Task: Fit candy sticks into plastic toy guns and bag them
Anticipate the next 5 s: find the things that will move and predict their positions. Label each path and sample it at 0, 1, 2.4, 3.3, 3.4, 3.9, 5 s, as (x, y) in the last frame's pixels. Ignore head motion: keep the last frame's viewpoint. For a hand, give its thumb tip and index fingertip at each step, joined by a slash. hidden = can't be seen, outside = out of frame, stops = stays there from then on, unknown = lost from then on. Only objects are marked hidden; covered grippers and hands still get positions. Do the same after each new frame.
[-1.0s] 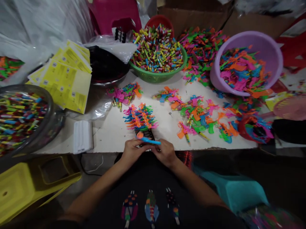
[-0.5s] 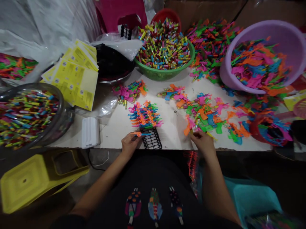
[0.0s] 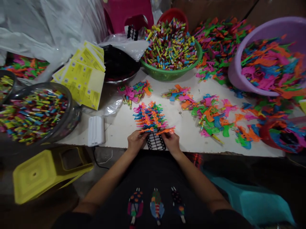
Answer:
black plastic grid rack: (153, 130) (153, 130) (152, 123) (154, 128) stops
blue toy gun: hidden hidden (180, 115) (179, 113) (178, 112) (171, 134) (171, 133)
orange toy gun: hidden hidden (179, 110) (181, 108) (180, 106) (167, 135) (112, 118)
left hand: (148, 133)/(146, 132) (147, 133)/(143, 135) (151, 131)/(150, 130) (156, 138)/(158, 138) (159, 139)/(161, 139) (171, 143)/(171, 139) (123, 128)/(121, 124)
right hand: (162, 133)/(162, 133) (161, 134)/(161, 135) (168, 124)/(166, 122) (170, 121)/(174, 121) (171, 120)/(176, 120) (171, 144)/(171, 145) (167, 132)/(164, 129)

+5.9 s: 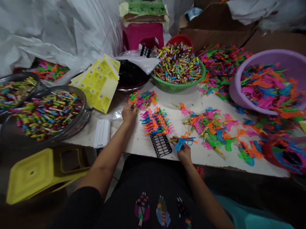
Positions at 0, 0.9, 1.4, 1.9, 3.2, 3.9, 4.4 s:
blue toy gun: (182, 142) (149, 158) (155, 137) (152, 135) (153, 135) hidden hidden
orange toy gun: (183, 107) (183, 107) (175, 110) (184, 136) (164, 136) hidden hidden
pink toy gun: hidden hidden hidden hidden hidden (172, 130) (148, 141)
left hand: (136, 107)/(135, 105) (151, 152)/(153, 147) (152, 140)/(149, 140) (152, 139)/(148, 137) (154, 140)/(153, 138) (160, 149)/(161, 144) (148, 143)/(148, 140)
right hand: (172, 141)/(171, 137) (182, 118)/(177, 116) (175, 114)/(175, 115) (178, 139)/(181, 136) (165, 138)/(165, 138) (172, 141)/(171, 141) (201, 129)/(208, 130)

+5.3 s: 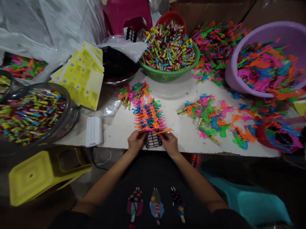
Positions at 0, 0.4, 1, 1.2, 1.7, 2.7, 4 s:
black plastic grid rack: (151, 127) (151, 127) (151, 127) (151, 127) (151, 127) (151, 127) (151, 115)
green toy gun: hidden hidden (185, 119) (153, 143) (144, 136) (145, 134) hidden
green toy gun: hidden hidden hidden hidden (206, 124) (160, 134) hidden
blue toy gun: hidden hidden hidden hidden hidden (188, 105) (191, 116)
left hand: (146, 133)/(143, 132) (145, 134)/(142, 133) (159, 146)/(161, 143) (153, 149)/(155, 146) (143, 139)/(142, 137) (145, 136)/(144, 136) (157, 141)/(158, 137)
right hand: (160, 134)/(159, 135) (159, 133)/(158, 134) (179, 133)/(177, 131) (180, 141)/(177, 137) (199, 133)/(202, 132) (158, 135)/(158, 137) (173, 132)/(174, 137)

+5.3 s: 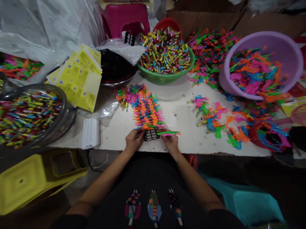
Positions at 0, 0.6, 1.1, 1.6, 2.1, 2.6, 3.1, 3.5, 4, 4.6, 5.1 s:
green and pink toy gun: (170, 133) (160, 132) (157, 128) hidden hidden hidden hidden hidden hidden hidden hidden
blue toy gun: hidden hidden hidden (209, 117) (148, 139) (144, 134) (145, 131) (144, 131) hidden hidden hidden
green toy gun: hidden hidden hidden hidden (218, 124) (195, 125) (163, 133) (156, 131) hidden hidden hidden
green and orange toy gun: hidden hidden hidden hidden hidden (205, 110) (205, 110) (205, 110) (205, 106) (159, 139) (148, 137)
orange toy gun: hidden hidden hidden hidden hidden hidden hidden (213, 115) (213, 115) (213, 115) (200, 121)
left hand: (143, 132)/(142, 130) (145, 132)/(143, 131) (145, 132)/(143, 131) (152, 141)/(154, 140) (147, 143)/(149, 139) (144, 136)/(144, 134) (146, 135)/(144, 133) (147, 134)/(145, 133) (147, 142)/(146, 143) (150, 144)/(153, 140) (145, 140)/(145, 137)
right hand: (161, 133)/(160, 132) (159, 134)/(158, 133) (157, 132)/(156, 132) (202, 120)/(202, 123) (199, 125)/(202, 130) (185, 130)/(185, 129) (161, 134)/(159, 131) (158, 133)/(157, 132) (196, 109)/(198, 111) (189, 126)/(191, 125) (188, 124)/(187, 123)

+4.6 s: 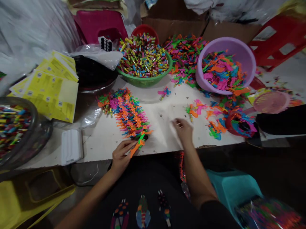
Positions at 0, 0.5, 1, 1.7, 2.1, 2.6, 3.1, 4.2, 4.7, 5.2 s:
black plastic grid rack: (134, 118) (134, 118) (134, 118) (134, 118) (131, 118) (131, 120) (132, 121) (131, 121) (137, 131) (143, 138)
green and orange toy gun: (139, 142) (132, 141) (129, 139) (130, 137) (131, 136) hidden hidden hidden hidden hidden
orange toy gun: (193, 111) (180, 120) (150, 136) (150, 137) (143, 134) hidden hidden hidden hidden hidden
pink and orange toy gun: (200, 106) (200, 106) (200, 106) (200, 106) (200, 106) (201, 102) (148, 148) (138, 138) (148, 145) (148, 157)
left hand: (135, 149)/(138, 144) (131, 145)/(131, 142) (132, 142)/(131, 141) (133, 141)/(131, 143) (132, 141)/(129, 143) (135, 149)/(136, 148) (127, 148)/(130, 144) (127, 147)/(129, 141) (91, 119)/(89, 117) (92, 120)/(93, 120)
right hand: (172, 125)/(175, 124) (170, 124)/(170, 123) (148, 138)/(147, 136) (148, 139)/(147, 136) (146, 138)/(145, 140) (194, 103)/(193, 109) (139, 149)/(139, 146) (134, 143)/(139, 148) (144, 149)/(149, 154) (145, 159)/(146, 160)

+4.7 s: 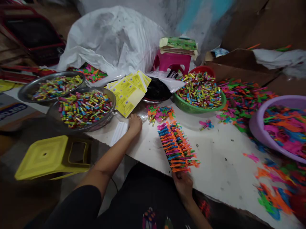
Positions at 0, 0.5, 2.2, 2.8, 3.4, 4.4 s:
black plastic grid rack: (174, 149) (176, 158) (184, 163) (184, 163) (184, 163) (176, 166)
pink and orange toy gun: (181, 169) (177, 182) hidden hidden hidden hidden
clear plastic bag: (138, 118) (137, 115) (188, 91) (191, 128) (182, 112) (174, 131)
right hand: (174, 170)/(176, 179) (172, 181)/(170, 183) (196, 121)/(207, 104) (211, 112)/(208, 123) (208, 115)/(208, 122) (185, 137)/(185, 139)

